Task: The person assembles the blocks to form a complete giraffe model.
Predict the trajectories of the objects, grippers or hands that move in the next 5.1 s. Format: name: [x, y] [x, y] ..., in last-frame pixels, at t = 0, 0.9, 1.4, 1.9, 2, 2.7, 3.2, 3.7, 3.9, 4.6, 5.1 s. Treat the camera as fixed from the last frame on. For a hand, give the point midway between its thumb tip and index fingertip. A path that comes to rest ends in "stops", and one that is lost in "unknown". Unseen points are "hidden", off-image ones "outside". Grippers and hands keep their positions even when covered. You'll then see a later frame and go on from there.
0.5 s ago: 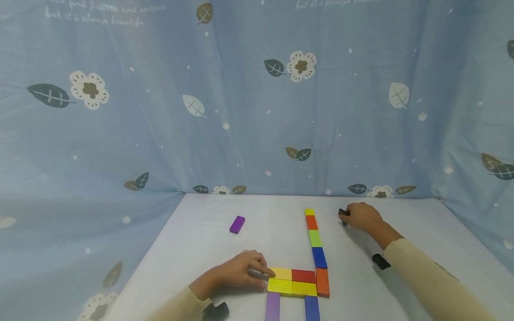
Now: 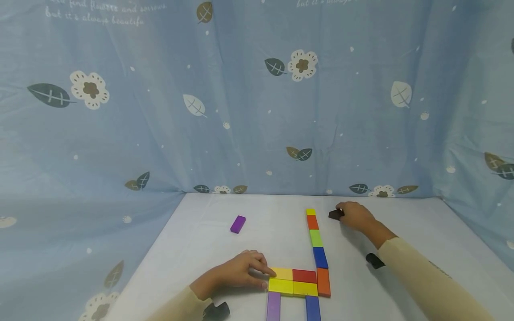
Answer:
dark brown triangular block: [336, 214] [325, 213] stops
left hand: [270, 284] [269, 286] [271, 285] [271, 285] [271, 285] [270, 283] [267, 276] [267, 280] [267, 279] [251, 247] [233, 221]
right hand: [341, 216] [326, 214] [324, 213] [323, 213] [323, 213] [325, 212] [332, 219] [327, 245] [322, 253] stops

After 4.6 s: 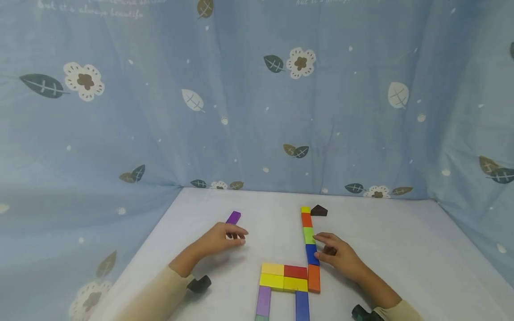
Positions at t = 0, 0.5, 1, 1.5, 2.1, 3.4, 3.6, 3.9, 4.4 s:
dark purple rectangular block: [233, 218] [233, 218] [234, 220] [236, 231] [241, 251] [244, 267] [247, 269] [249, 270] hidden
left hand: [243, 242] [228, 216] [232, 218] [234, 231] [238, 253] [245, 269] [246, 272] [248, 274] unknown

